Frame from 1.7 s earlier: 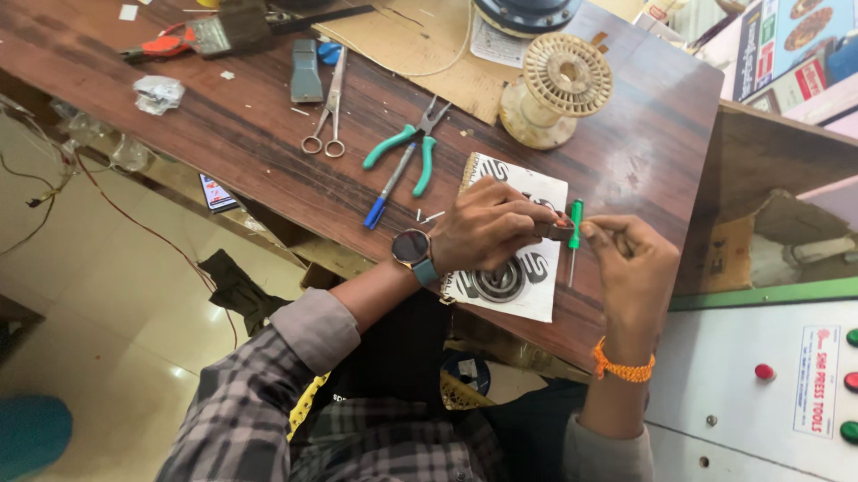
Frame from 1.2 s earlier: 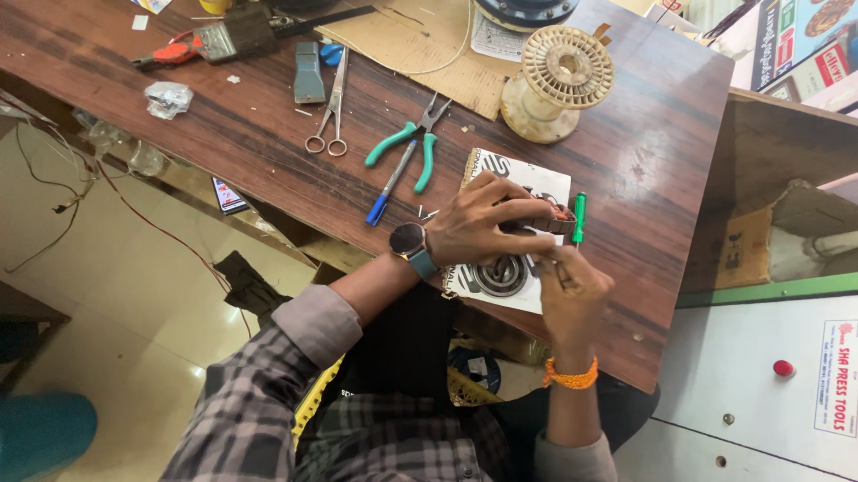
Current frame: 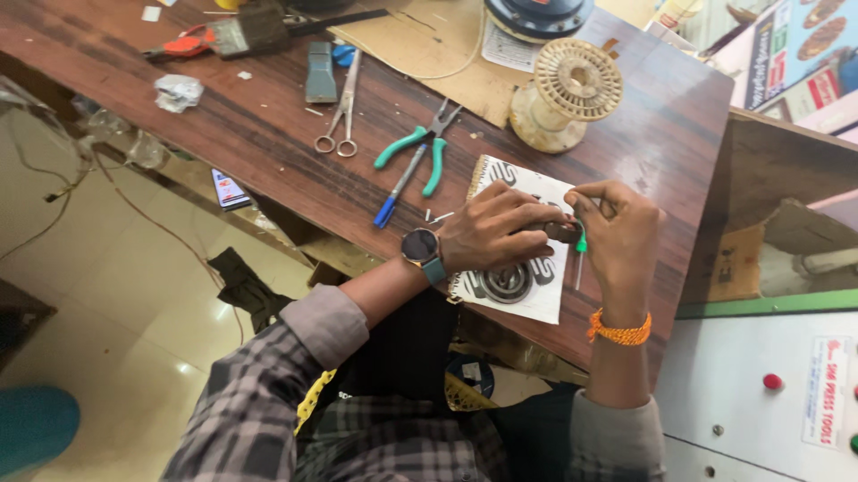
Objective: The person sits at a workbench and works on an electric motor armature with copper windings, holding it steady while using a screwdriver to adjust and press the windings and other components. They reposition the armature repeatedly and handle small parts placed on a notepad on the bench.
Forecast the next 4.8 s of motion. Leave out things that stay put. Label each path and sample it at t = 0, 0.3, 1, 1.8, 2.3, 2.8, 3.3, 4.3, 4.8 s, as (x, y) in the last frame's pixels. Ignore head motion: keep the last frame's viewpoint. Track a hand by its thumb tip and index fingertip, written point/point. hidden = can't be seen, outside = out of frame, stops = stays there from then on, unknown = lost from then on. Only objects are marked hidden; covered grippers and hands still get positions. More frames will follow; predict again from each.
motor armature with copper windings: (555, 229) (563, 231) (566, 235) (560, 228) (568, 231) (570, 232) (572, 237) (561, 230) (569, 229)
left hand: (549, 251)/(538, 237) (548, 244)/(541, 234) (551, 265)/(546, 257) (543, 246)/(535, 237) (550, 242)/(549, 235) (551, 258)/(573, 260) (549, 261)/(553, 253) (542, 243)/(536, 236) (555, 247)/(546, 234)
right hand: (573, 195)/(577, 192) (597, 249)/(602, 246) (563, 283)/(566, 277) (574, 193)/(573, 192) (588, 248)/(594, 247) (557, 269)/(562, 268) (572, 277)/(575, 269) (578, 201)/(584, 197) (591, 253)/(595, 247)

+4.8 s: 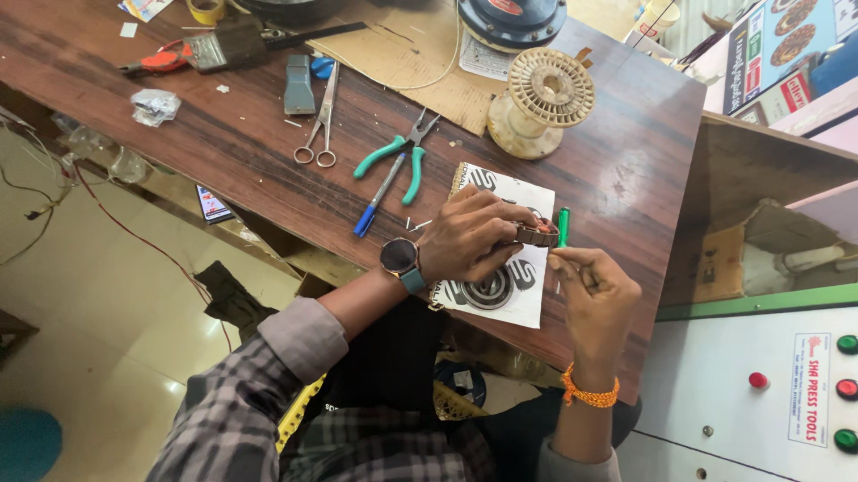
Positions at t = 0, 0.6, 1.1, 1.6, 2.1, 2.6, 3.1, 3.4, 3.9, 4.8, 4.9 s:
left hand: (518, 250)/(508, 237) (519, 260)/(527, 260) (513, 254)/(509, 251) (507, 250)/(496, 248) (521, 254)/(517, 237) (518, 262)/(522, 261) (513, 251)/(506, 250) (510, 245)/(500, 246) (520, 247)/(513, 239) (519, 260)/(508, 254) (518, 258)/(508, 252)
right hand: (554, 255)/(559, 249) (516, 285)/(517, 279) (543, 249)/(551, 245) (534, 218)/(535, 214) (560, 251)/(562, 242) (515, 282)/(518, 279) (540, 237)/(549, 233) (534, 208)/(534, 203) (572, 244)/(576, 238) (542, 272)/(546, 268) (547, 261)/(554, 255)

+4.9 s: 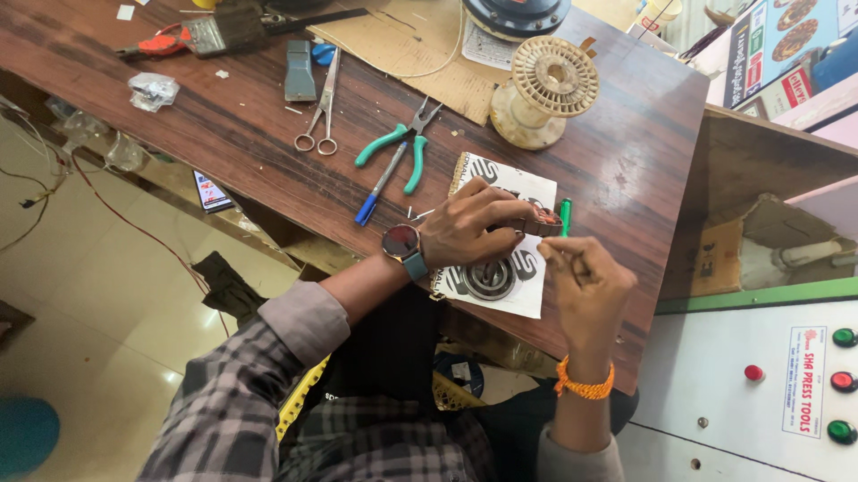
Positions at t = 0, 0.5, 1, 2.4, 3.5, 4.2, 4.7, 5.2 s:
motor armature with copper windings: (535, 221) (529, 218) (531, 219) (528, 219) (538, 224) (521, 199) stops
pen with blue cap: (382, 182) (382, 182) (382, 182) (382, 182) (382, 182) (395, 166) (487, 291) (528, 286)
left hand: (517, 242)/(508, 236) (511, 230)/(500, 227) (517, 229)/(506, 221) (510, 232)/(502, 234) (530, 239)/(538, 228) (404, 178)/(387, 155) (477, 279)/(476, 270) (480, 343)/(447, 336)
right hand: (547, 245)/(553, 239) (532, 178)/(535, 175) (571, 236)/(575, 234) (540, 197)/(537, 189) (610, 216)/(616, 207) (624, 277)/(619, 274) (556, 352)/(542, 301) (671, 372)/(642, 353)

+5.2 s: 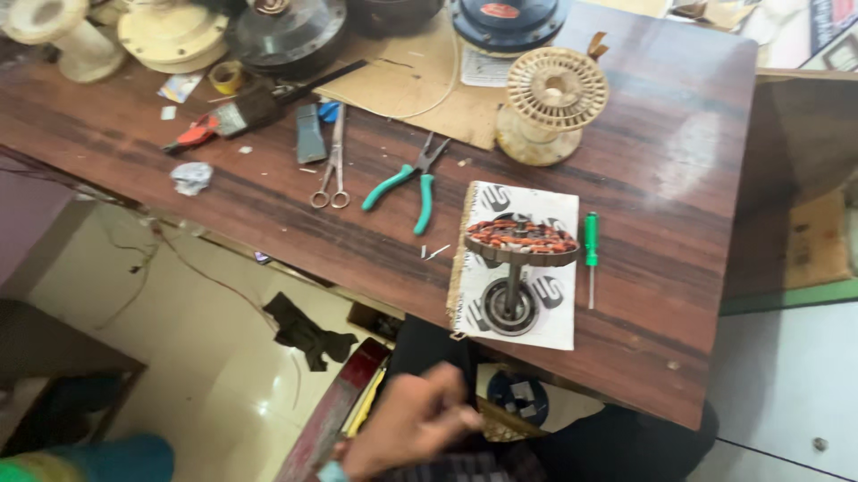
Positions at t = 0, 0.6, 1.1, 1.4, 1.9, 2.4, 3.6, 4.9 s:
pen with blue cap: (545, 339) (602, 332) (600, 320) (644, 385) (569, 376) (548, 382) (415, 200) (412, 193)
left hand: (483, 417)/(451, 408) (517, 289)/(517, 255) (519, 275)/(518, 251) (495, 314)/(486, 243) (506, 380)/(519, 298) (507, 400)/(510, 305) (395, 235)/(380, 225) unknown
right hand: (702, 456)/(668, 427) (554, 305)/(566, 291) (550, 285)/(559, 282) (586, 370)/(598, 346) (505, 374)/(513, 360) (511, 399)/(524, 378) (635, 329)/(618, 313) outside

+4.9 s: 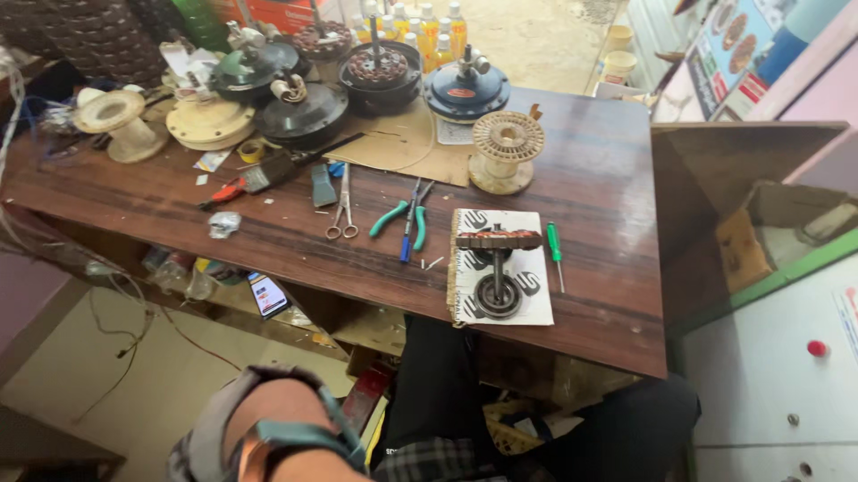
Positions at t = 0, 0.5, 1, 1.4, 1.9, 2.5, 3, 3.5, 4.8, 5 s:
motor armature with copper windings: (499, 242) (499, 242) (499, 242) (512, 218) (517, 222) (515, 227) (510, 227) stops
right hand: (801, 404)/(775, 383) (704, 311)/(680, 296) (594, 234)/(589, 228) (561, 221)/(547, 224) (546, 226)/(536, 224) (528, 242)/(520, 233) (534, 235)/(518, 231) (510, 231)/(507, 234) (513, 239)/(514, 230) (513, 242)/(513, 232)

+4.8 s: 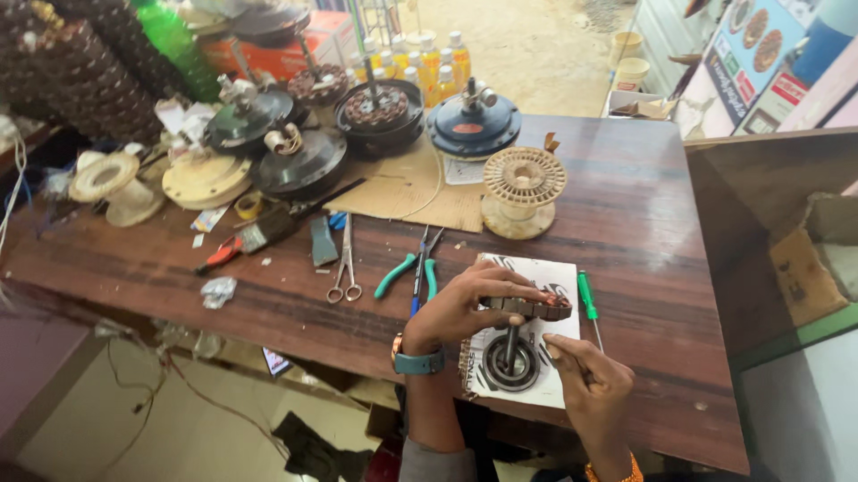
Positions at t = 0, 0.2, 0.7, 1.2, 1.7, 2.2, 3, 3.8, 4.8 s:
motor armature with copper windings: (530, 305) (534, 309) (540, 308) (543, 309) (537, 307) (553, 308) (548, 304) (539, 306) (552, 311)
left hand: (523, 329)/(545, 294) (526, 335)/(547, 298) (515, 349)/(542, 345) (545, 350)/(533, 339) (537, 331)/(520, 334) (552, 335)/(540, 292) (535, 333)/(549, 317) (535, 335)/(498, 317) (550, 332)/(533, 302)
right hand: (551, 345)/(551, 332) (551, 349)/(549, 335) (560, 356)/(555, 340) (551, 370)/(553, 354) (552, 299)/(554, 289) (566, 281)/(571, 273) (549, 357)/(548, 349) (545, 295)/(546, 288) (571, 328)/(574, 316)

